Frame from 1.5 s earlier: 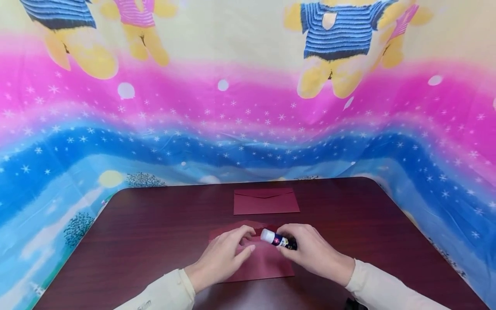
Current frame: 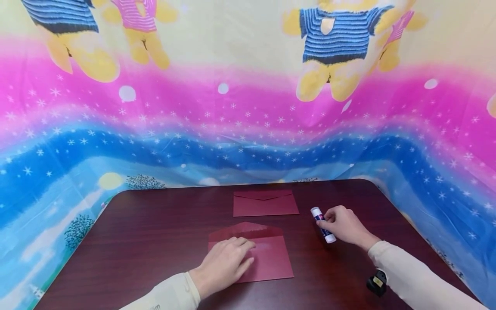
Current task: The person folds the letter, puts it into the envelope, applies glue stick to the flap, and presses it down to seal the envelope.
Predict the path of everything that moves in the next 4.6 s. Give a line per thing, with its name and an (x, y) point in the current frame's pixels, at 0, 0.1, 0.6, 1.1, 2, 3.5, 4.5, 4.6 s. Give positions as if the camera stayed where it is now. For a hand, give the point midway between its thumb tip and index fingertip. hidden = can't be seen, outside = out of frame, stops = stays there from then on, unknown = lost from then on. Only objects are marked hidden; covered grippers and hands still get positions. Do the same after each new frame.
glue stick: (323, 225) (326, 224) (341, 223) stops
left hand: (256, 254) (257, 254) (258, 258) (257, 261) (257, 263) (230, 238) (233, 244) (233, 247)
right hand: (323, 224) (327, 224) (343, 224) (346, 224) (347, 218) (300, 231) (272, 244) (272, 246)

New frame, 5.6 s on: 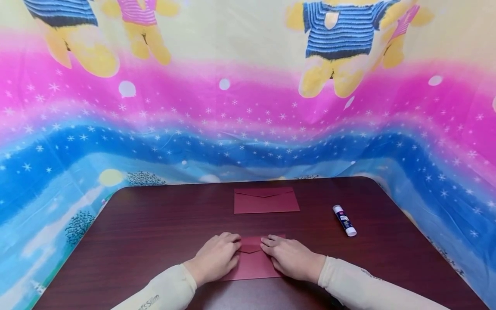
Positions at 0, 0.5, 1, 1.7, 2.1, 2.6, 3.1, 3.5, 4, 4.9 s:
red envelope: (250, 257) (250, 257) (249, 258) (249, 258) (249, 257) (248, 257) (249, 258) (250, 258) (248, 256) (239, 253)
left hand: (244, 250) (265, 263) (240, 263) (230, 265) (230, 264) unknown
right hand: (267, 253) (267, 254) (266, 254) (247, 259) (239, 267) (268, 263) (279, 263) (279, 263) (276, 271) (268, 278)

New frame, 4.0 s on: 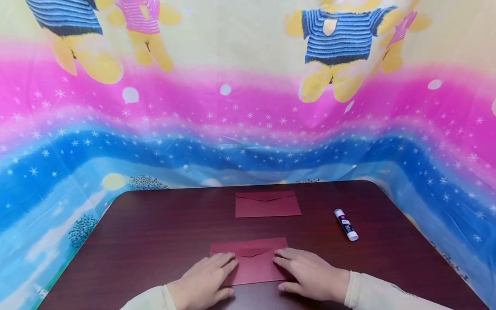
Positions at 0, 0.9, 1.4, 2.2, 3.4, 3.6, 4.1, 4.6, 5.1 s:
red envelope: (249, 260) (240, 256) (227, 253) (202, 242) (199, 213) (200, 211) stops
left hand: (238, 279) (231, 286) (219, 280) (191, 270) (188, 230) (189, 227) (189, 224) (193, 223) (199, 231)
right hand: (277, 274) (269, 282) (255, 277) (226, 264) (217, 233) (217, 230) (217, 227) (221, 227) (227, 231)

